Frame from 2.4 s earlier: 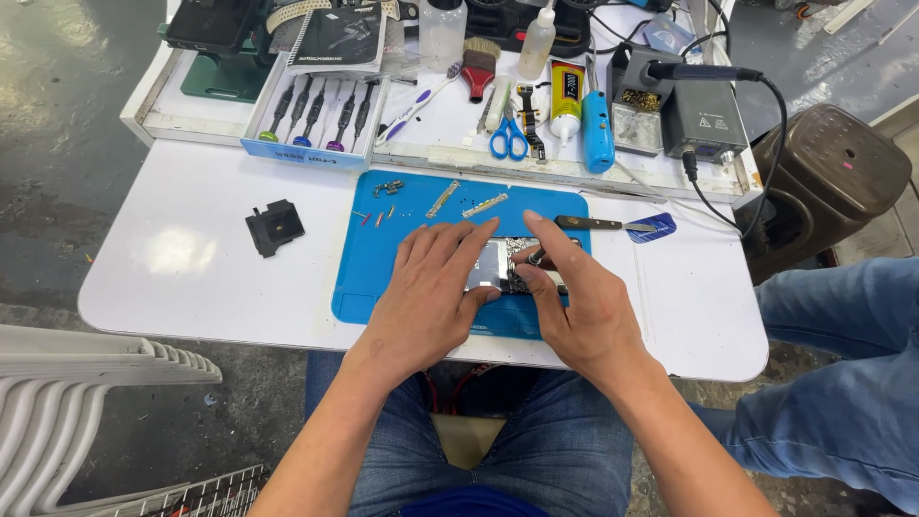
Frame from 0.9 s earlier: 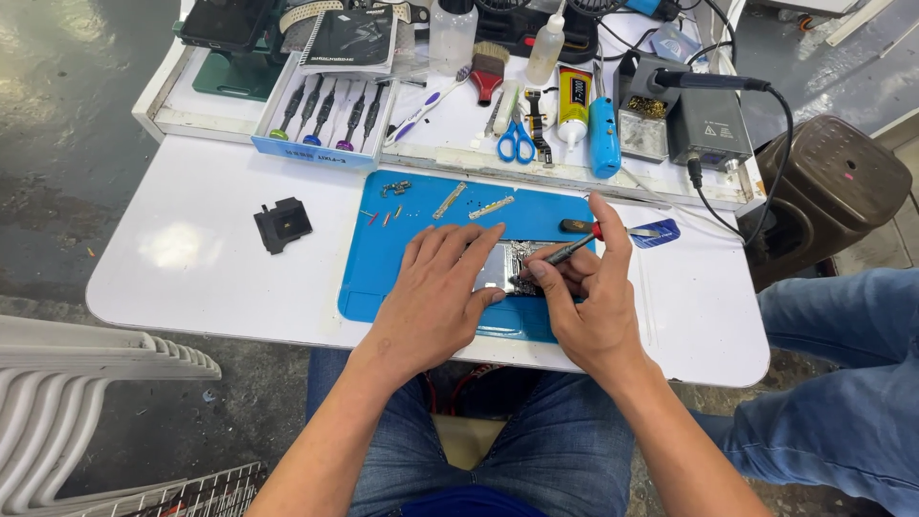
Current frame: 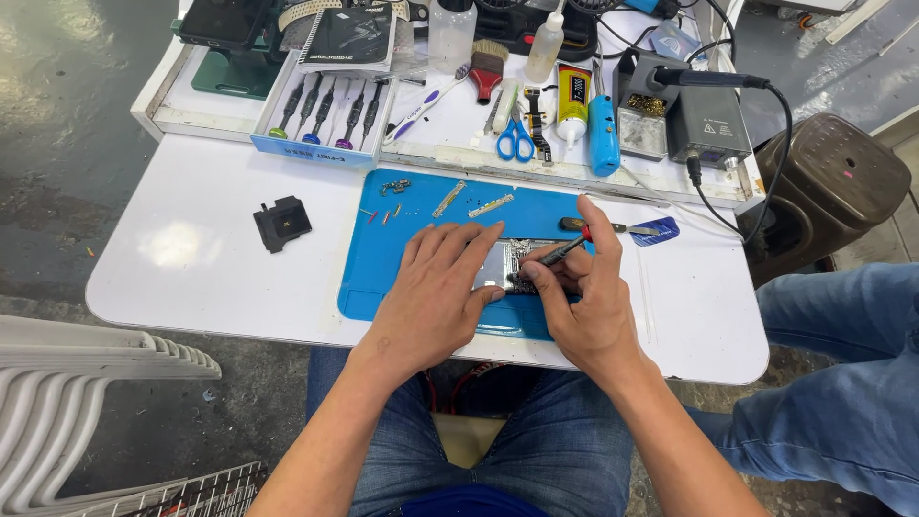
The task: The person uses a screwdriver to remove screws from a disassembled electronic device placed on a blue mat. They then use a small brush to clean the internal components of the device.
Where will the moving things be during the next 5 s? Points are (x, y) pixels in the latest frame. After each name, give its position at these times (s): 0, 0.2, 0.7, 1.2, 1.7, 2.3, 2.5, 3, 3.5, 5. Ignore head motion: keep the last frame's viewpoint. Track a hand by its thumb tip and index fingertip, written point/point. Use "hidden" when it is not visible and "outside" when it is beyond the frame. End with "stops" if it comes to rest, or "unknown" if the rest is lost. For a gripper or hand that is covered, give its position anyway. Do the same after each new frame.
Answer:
precision screwdriver with red cap: (557, 254) (560, 254) (572, 260) (566, 262) (553, 269) (541, 272) (540, 273) (569, 215) (559, 212) (551, 213)
right hand: (538, 268)/(590, 200) (541, 267)/(597, 200) (551, 273)/(612, 208) (543, 276)/(597, 212) (551, 268)/(552, 235) (552, 261)/(537, 227) (551, 262)/(541, 229) (555, 223)/(601, 159) (545, 226)/(568, 163) (551, 216)/(543, 173)

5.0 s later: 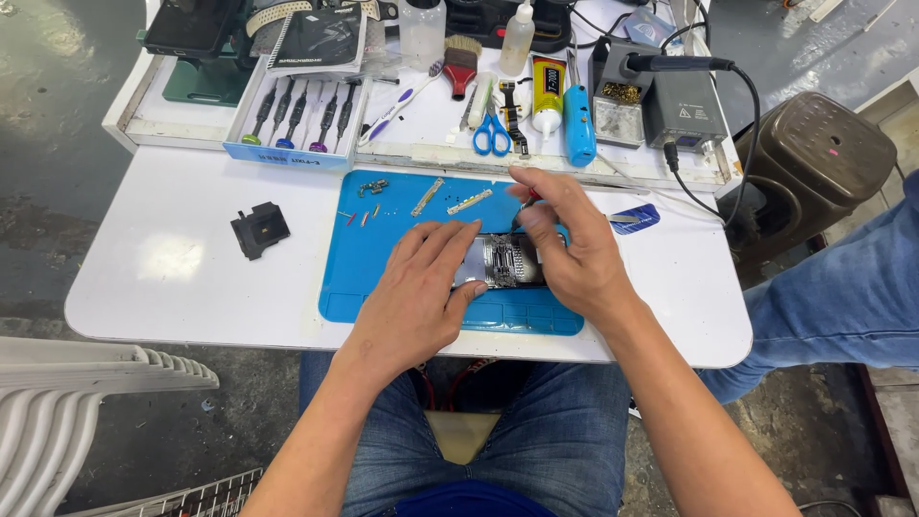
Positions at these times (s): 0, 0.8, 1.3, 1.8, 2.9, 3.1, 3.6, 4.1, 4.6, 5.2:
precision screwdriver with red cap: (524, 205) (533, 209) (580, 197) (611, 235) (532, 207) (513, 209) (509, 213) (516, 210) (563, 249) (543, 253)
right hand: (525, 209)/(513, 166) (522, 224)/(540, 156) (562, 208)/(634, 139) (599, 236)/(677, 189) (520, 219)/(551, 154) (498, 217)/(502, 166) (516, 201)/(504, 160) (501, 221)/(520, 152) (548, 259)/(600, 194) (527, 267)/(574, 199)

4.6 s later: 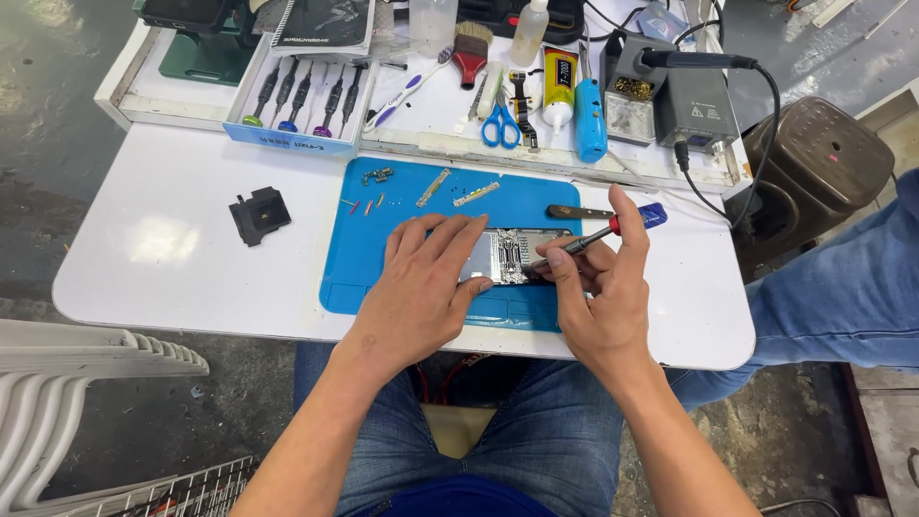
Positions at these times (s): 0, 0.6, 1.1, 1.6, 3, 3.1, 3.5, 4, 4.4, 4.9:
precision screwdriver with red cap: (574, 246) (554, 249) (534, 250) (532, 251) (536, 254) (548, 253) (550, 252) (624, 235) stops
right hand: (558, 255)/(615, 191) (536, 262)/(589, 195) (522, 258)/(520, 216) (528, 253)/(518, 210) (532, 263)/(526, 218) (550, 261)/(542, 212) (534, 266)/(579, 197) (610, 234)/(691, 183) (620, 238)/(699, 194) (614, 237)/(687, 190)

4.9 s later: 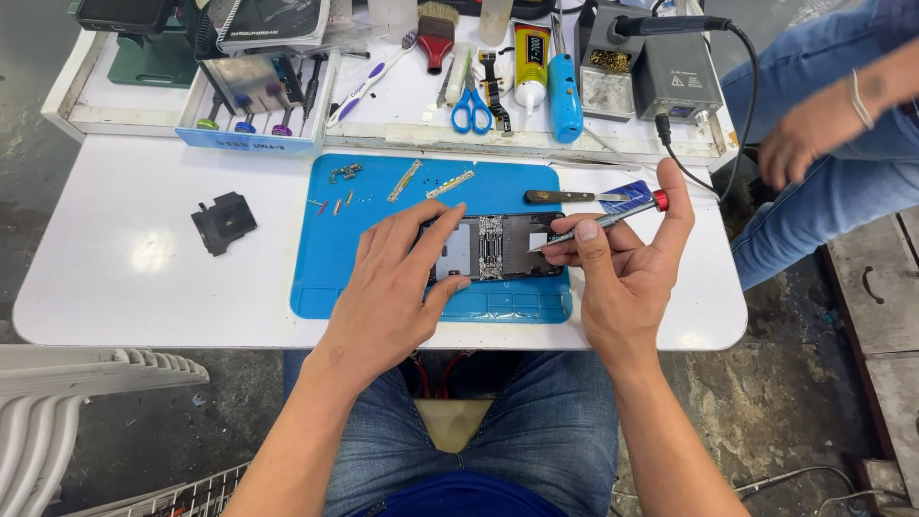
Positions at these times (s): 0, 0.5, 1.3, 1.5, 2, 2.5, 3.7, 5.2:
precision screwdriver with red cap: (603, 223) (591, 225) (586, 230) stops
right hand: (587, 222)/(663, 166) (576, 226)/(648, 165) (571, 230)/(637, 168) (577, 229)/(645, 168) (574, 229)/(644, 169) (576, 230)/(645, 170) (573, 231)/(640, 171) (569, 232)/(637, 170)

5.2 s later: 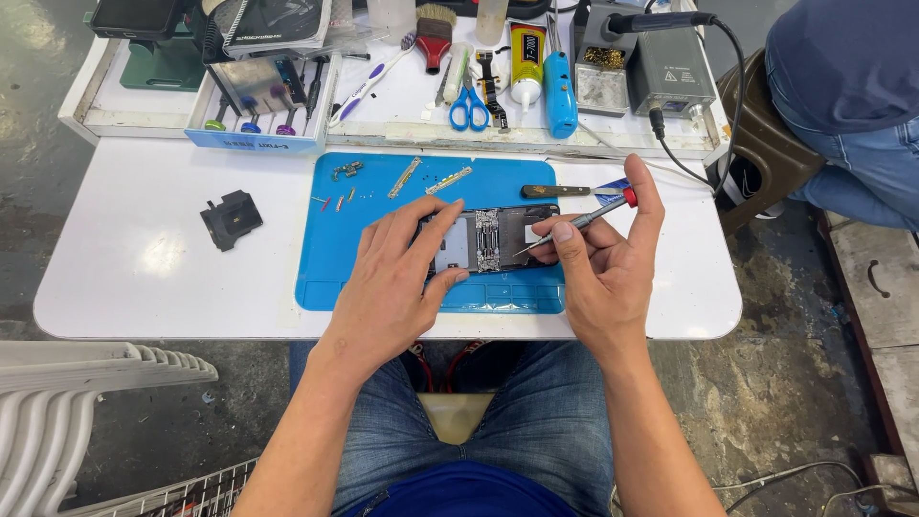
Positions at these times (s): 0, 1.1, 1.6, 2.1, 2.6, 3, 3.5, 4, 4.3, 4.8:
precision screwdriver with red cap: (579, 223) (539, 220) (532, 222) (499, 248) (498, 243) (497, 245) (510, 236) (570, 215) (604, 210) (608, 208)
left hand: (462, 274)/(461, 207) (462, 267)/(459, 210) (461, 267)/(458, 212) (462, 268)/(459, 213) (461, 267)/(460, 216) (461, 266)/(459, 216) (460, 268)/(461, 214) (463, 272)/(465, 206) (464, 271)/(466, 209) (476, 281)/(477, 259)
right hand: (562, 223)/(628, 162) (517, 235)/(552, 178) (511, 237)/(545, 180) (517, 241)/(505, 208) (494, 242)/(489, 206) (504, 237)/(492, 203) (500, 248)/(532, 181) (551, 222)/(632, 159) (589, 207)/(674, 159) (597, 205)/(658, 161)

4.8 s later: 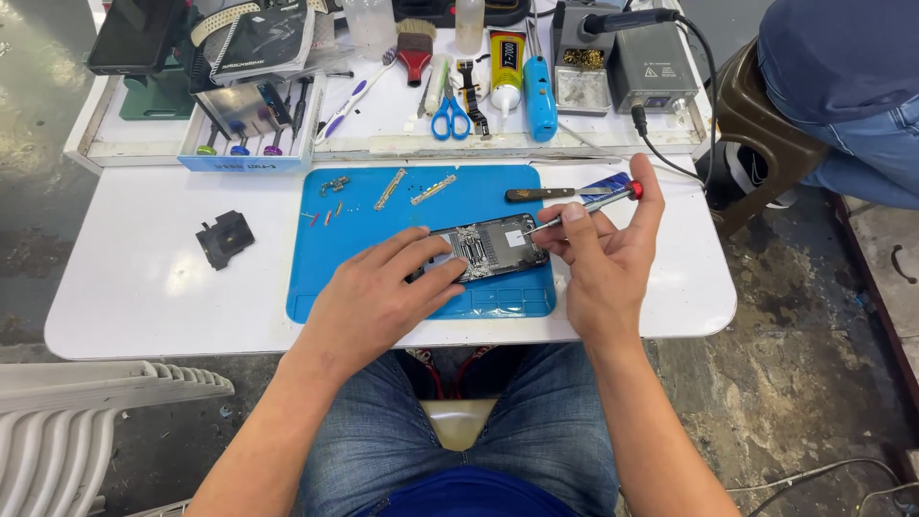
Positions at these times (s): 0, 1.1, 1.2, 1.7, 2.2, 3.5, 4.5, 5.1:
precision screwdriver with red cap: (586, 208) (620, 211) (615, 211) (602, 212) (606, 211) (444, 66) (598, 164) (591, 166)
disassembled foldable phone: (472, 250) (464, 204) (462, 199) (464, 195) (469, 215) (470, 258) stops
left hand: (459, 288)/(458, 267) (435, 186)/(450, 189) (433, 175)/(444, 186) (455, 199)/(447, 174) (454, 221)/(456, 218) (455, 291)/(442, 238) (453, 285)/(455, 252) (298, 217)/(311, 216)
right hand: (573, 206)/(635, 158) (616, 205)/(680, 169) (607, 205)/(672, 165) (593, 203)/(655, 161) (599, 206)/(669, 164) (421, 103)/(433, 116) (578, 165)/(580, 176) (573, 171)/(573, 181)

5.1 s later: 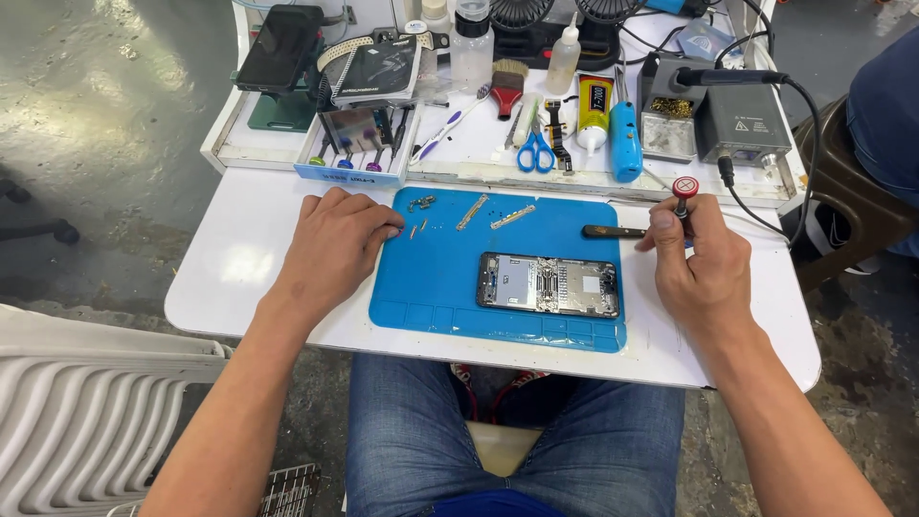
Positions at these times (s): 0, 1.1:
precision screwdriver with red cap: (682, 210) (652, 222)
right hand: (664, 212)/(660, 222) (637, 229)/(638, 227)

